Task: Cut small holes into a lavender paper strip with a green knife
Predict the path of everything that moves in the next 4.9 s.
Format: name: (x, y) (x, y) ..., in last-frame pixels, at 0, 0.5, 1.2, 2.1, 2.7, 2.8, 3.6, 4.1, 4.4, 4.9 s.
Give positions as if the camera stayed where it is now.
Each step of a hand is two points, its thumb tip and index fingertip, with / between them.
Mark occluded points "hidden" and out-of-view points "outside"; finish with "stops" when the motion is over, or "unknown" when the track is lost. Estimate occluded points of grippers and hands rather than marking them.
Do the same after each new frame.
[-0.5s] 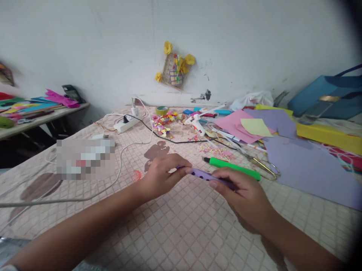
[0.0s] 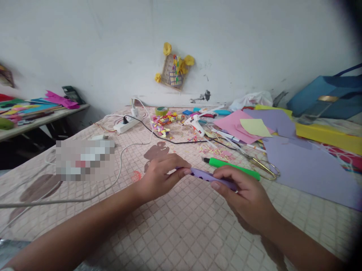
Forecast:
lavender paper strip with holes: (205, 176) (206, 175) (211, 173) (211, 173) (208, 170) (207, 169) (205, 173) (204, 172) (205, 174) (205, 171)
left hand: (190, 171)/(192, 170) (180, 175)/(188, 174) (185, 177)/(192, 173) (190, 177)/(195, 173) (189, 174)/(191, 168) (187, 174)/(191, 169) (190, 174)/(199, 170) (189, 173)/(198, 168) (189, 175)/(197, 172) (186, 172)/(193, 171)
right hand: (213, 181)/(212, 180) (217, 185)/(220, 177) (224, 181)/(223, 170) (223, 179)/(223, 175) (228, 176)/(228, 172) (227, 177)/(225, 172) (231, 172)/(231, 173) (227, 169)/(229, 174) (226, 168)/(229, 173) (225, 175)/(227, 184)

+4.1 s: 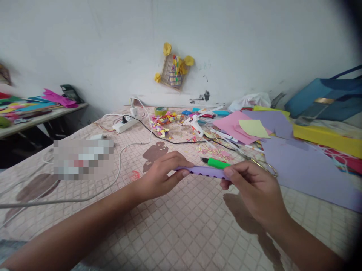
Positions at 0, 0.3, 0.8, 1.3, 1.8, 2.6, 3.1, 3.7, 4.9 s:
lavender paper strip with holes: (203, 172) (203, 174) (203, 171) (205, 175) (205, 176) (203, 178) (203, 177) (208, 180) (204, 177)
left hand: (188, 173)/(196, 168) (188, 175)/(195, 172) (185, 171)/(192, 171) (182, 175)/(200, 174) (184, 176)/(200, 175) (184, 178)/(199, 175) (185, 177)/(198, 173) (188, 180)/(203, 176) (191, 181)/(199, 175)
right hand: (225, 169)/(227, 174) (224, 168)/(227, 173) (224, 175)/(225, 184) (224, 179)/(216, 176) (224, 179)/(219, 173) (220, 183)/(206, 173) (220, 184)/(208, 179) (219, 184)/(214, 178) (218, 174)/(213, 176)

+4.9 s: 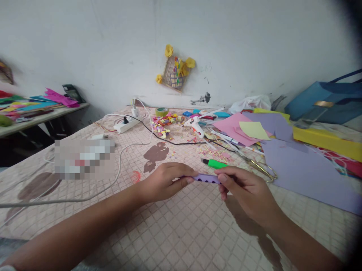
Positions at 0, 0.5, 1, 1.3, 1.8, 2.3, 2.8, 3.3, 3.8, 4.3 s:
lavender paper strip with holes: (205, 178) (203, 179) (202, 177) (206, 176) (212, 183) (210, 182) (208, 182) (206, 183) (203, 179) (201, 176)
left hand: (192, 182)/(200, 176) (193, 177)/(199, 176) (193, 173)/(195, 174) (194, 181)/(200, 174) (194, 189)/(201, 174) (193, 184)/(200, 177) (191, 183)/(201, 179) (193, 185)/(202, 178) (195, 184)/(196, 178) (192, 174)/(195, 171)
right hand: (219, 175)/(214, 177) (220, 180)/(217, 184) (215, 182)/(212, 177) (219, 181)/(216, 178) (228, 192)/(219, 189) (228, 196)/(221, 185) (223, 192)/(216, 189) (225, 193)/(216, 191) (218, 186)/(215, 180) (216, 181)/(214, 176)

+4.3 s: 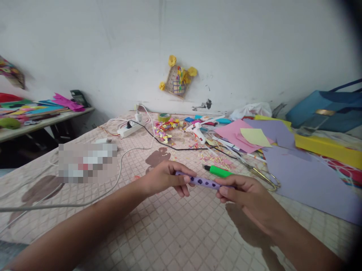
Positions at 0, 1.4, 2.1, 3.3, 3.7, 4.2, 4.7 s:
lavender paper strip with holes: (203, 183) (204, 186) (206, 186) (204, 185) (205, 184) (211, 181) (213, 181)
left hand: (194, 181)/(197, 177) (190, 180)/(197, 179) (191, 181)/(198, 179) (190, 179)/(199, 179) (190, 180)/(198, 179) (184, 181)/(205, 172) (182, 180)/(204, 177)
right hand: (218, 189)/(216, 183) (221, 190)/(215, 184) (224, 188)/(217, 184) (223, 188)/(216, 184) (222, 190)/(216, 183) (227, 185)/(223, 167) (227, 185)/(225, 171)

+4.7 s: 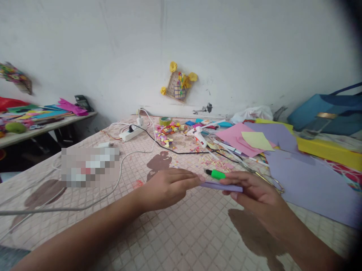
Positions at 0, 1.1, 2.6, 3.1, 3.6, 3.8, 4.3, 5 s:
lavender paper strip with holes: (215, 186) (215, 188) (211, 194) (210, 194) (209, 194) (212, 195) (214, 199) (206, 193)
left hand: (183, 185)/(206, 182) (196, 200)/(210, 191) (209, 201)/(214, 193) (206, 199)/(210, 198) (205, 200)/(209, 200) (205, 202)/(210, 200) (207, 206)/(211, 206) (202, 202)/(204, 201)
right hand: (229, 190)/(227, 176) (232, 179)/(229, 175) (218, 206)/(211, 197) (220, 206)/(211, 200) (216, 207)/(209, 200) (219, 209)/(212, 204) (222, 214)/(214, 213) (219, 207)/(216, 196)

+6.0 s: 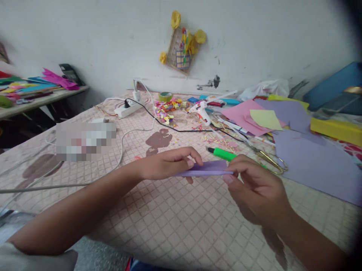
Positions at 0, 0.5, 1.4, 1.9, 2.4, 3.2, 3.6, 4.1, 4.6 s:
lavender paper strip with holes: (205, 169) (206, 172) (205, 168) (209, 171) (208, 175) (200, 177) (202, 178) (208, 174) (206, 170)
left hand: (198, 164)/(201, 168) (195, 176)/(199, 181) (196, 175)/(205, 180) (198, 182)/(204, 186) (203, 184)/(208, 187) (210, 183)/(206, 148) (212, 182)/(207, 151) (213, 191)/(210, 160) (209, 185)/(211, 161)
right hand: (227, 175)/(225, 177) (224, 177)/(225, 184) (220, 168)/(221, 171) (224, 170)/(227, 165) (218, 169)/(223, 149) (211, 167)/(212, 179) (211, 167)/(213, 179) (215, 167)/(221, 180) (209, 173)/(212, 184)

